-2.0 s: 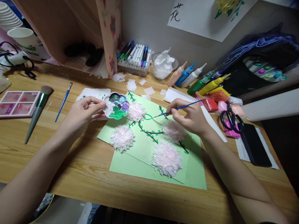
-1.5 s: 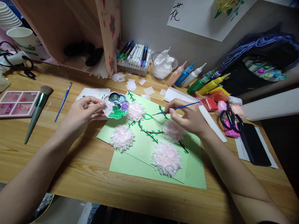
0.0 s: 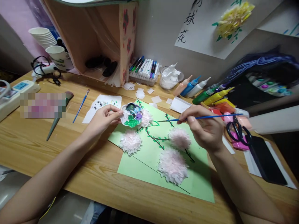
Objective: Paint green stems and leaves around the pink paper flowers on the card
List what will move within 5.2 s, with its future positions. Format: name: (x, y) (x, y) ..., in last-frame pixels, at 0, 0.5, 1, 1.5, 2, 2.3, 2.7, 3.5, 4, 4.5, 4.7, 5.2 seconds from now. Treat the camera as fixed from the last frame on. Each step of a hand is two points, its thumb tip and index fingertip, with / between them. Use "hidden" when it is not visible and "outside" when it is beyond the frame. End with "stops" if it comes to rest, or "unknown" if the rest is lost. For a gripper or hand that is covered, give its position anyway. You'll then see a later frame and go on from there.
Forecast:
thin blue paintbrush: (199, 118) (181, 119) (182, 120) (181, 120) (183, 119) (182, 119) (181, 119) (182, 119) (182, 119) (181, 120) (182, 120) (179, 119)
right hand: (184, 119)/(178, 123) (176, 119)/(172, 122) (178, 120)/(174, 124) (178, 120)/(174, 124) (178, 120)/(174, 123) (178, 120)/(174, 124) (176, 120)/(173, 123) (178, 120)/(174, 123) (178, 120)/(174, 123) (177, 120)/(173, 123) (178, 120)/(174, 124) (174, 120)/(171, 123)

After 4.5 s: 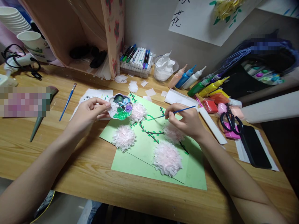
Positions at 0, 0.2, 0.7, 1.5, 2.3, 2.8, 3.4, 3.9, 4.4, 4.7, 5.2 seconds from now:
small flower-shaped paint palette: (120, 107) (120, 107) (120, 107) (139, 102) (136, 104) (132, 101) (134, 101) (134, 101) (134, 102) (135, 103) (144, 111)
thin blue paintbrush: (174, 113) (175, 113) (173, 112) (191, 116) (191, 110) (173, 113) (173, 113) (175, 113) (176, 113) (177, 112) (184, 122)
left hand: (113, 104)/(108, 106) (113, 104)/(108, 106) (113, 104)/(108, 106) (133, 98)/(132, 98) (130, 104)/(130, 106) (125, 101)/(125, 102) (126, 102)/(126, 103) (126, 102)/(126, 102) (126, 102)/(126, 103) (128, 103)/(128, 104) (138, 109)/(138, 109)
right hand: (171, 113)/(167, 117) (171, 113)/(167, 117) (168, 113)/(164, 116) (183, 117)/(172, 116) (188, 109)/(177, 110) (169, 114)/(165, 117) (170, 114)/(165, 117) (172, 113)/(167, 117) (172, 114)/(168, 118) (175, 113)/(170, 117) (176, 122)/(168, 124)

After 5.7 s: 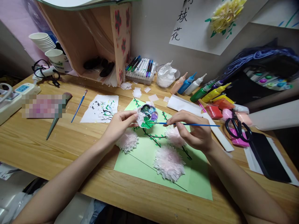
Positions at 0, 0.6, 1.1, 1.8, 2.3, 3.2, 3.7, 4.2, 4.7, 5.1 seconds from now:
small flower-shaped paint palette: (147, 116) (145, 115) (136, 107) (137, 108) (137, 107) (138, 108) (138, 108) (138, 108) (139, 110) (144, 115)
thin blue paintbrush: (183, 124) (196, 119) (174, 115) (173, 116) (173, 115) (175, 115) (177, 115) (177, 115) (200, 116) (183, 123)
left hand: (142, 114)/(143, 115) (139, 113)/(140, 114) (131, 107)/(131, 108) (131, 108)/(132, 109) (131, 108)/(131, 108) (132, 108)/(131, 109) (132, 108)/(131, 109) (132, 108)/(131, 109) (133, 109)/(134, 110) (139, 113)/(139, 114)
right hand: (175, 124)/(168, 127) (188, 116)/(178, 120) (170, 114)/(166, 118) (169, 115)/(165, 119) (169, 115)/(166, 119) (171, 114)/(168, 120) (172, 114)/(169, 120) (173, 114)/(169, 120) (194, 112)/(185, 117) (173, 123)/(166, 125)

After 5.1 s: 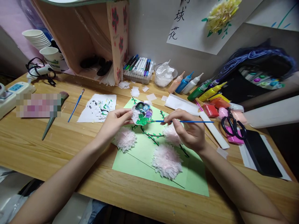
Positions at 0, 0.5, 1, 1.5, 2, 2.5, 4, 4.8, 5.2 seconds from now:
small flower-shaped paint palette: (142, 114) (135, 107) stops
thin blue paintbrush: (180, 121) (192, 109) (172, 116) (170, 116) (171, 115) (172, 115) (176, 112) stops
left hand: (136, 111)/(137, 113) (128, 106)/(129, 107) stops
right hand: (170, 122)/(164, 124) (185, 106)/(179, 112) (168, 114)/(164, 118) (165, 115)/(162, 119) (166, 115)/(163, 119) (167, 115)/(163, 119) (171, 112)/(168, 117) stops

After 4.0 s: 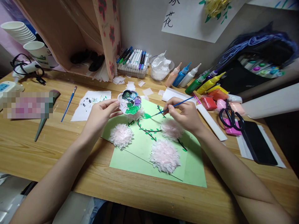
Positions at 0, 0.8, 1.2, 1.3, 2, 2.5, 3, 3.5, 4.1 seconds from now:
small flower-shaped paint palette: (129, 102) (129, 102) (129, 102) (129, 102) (130, 102) (130, 103) (136, 109) (131, 104) (128, 102)
thin blue paintbrush: (172, 106) (171, 107) (173, 107) (172, 107) (171, 108) (191, 100) (172, 117) (195, 103) (170, 107)
left hand: (122, 103)/(122, 103) (122, 103)/(122, 104) (122, 102)/(122, 104) (121, 103)/(122, 104) (122, 103)/(121, 103) (123, 103)/(123, 104) (129, 108)/(130, 110) (124, 104)/(124, 105) (121, 101)/(122, 103)
right hand: (168, 106)/(164, 112) (168, 106)/(166, 112) (169, 105)/(166, 111) (168, 107)/(166, 113) (168, 108)/(165, 113) (185, 97)/(176, 101) (168, 117)/(162, 118) (189, 101)/(181, 104) (165, 105)/(163, 109)

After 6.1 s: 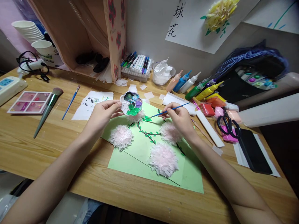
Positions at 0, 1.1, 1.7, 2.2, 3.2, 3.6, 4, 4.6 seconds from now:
small flower-shaped paint palette: (131, 104) (131, 104) (131, 104) (131, 104) (137, 110) (138, 111) (136, 109) (134, 107)
thin blue paintbrush: (169, 110) (169, 111) (170, 110) (170, 110) (175, 117) (174, 119) (190, 108) (168, 112)
left hand: (124, 103)/(124, 104) (124, 103)/(124, 104) (124, 103)/(123, 104) (123, 103)/(124, 105) (131, 107)/(132, 109) (132, 108)/(134, 110) (131, 107)/(132, 109) (128, 105)/(128, 107)
right hand: (165, 109)/(163, 111) (165, 110)/(164, 112) (165, 110)/(164, 112) (168, 109)/(166, 112) (169, 115)/(163, 118) (167, 119)/(161, 120) (187, 103)/(178, 109) (165, 110)/(161, 116)

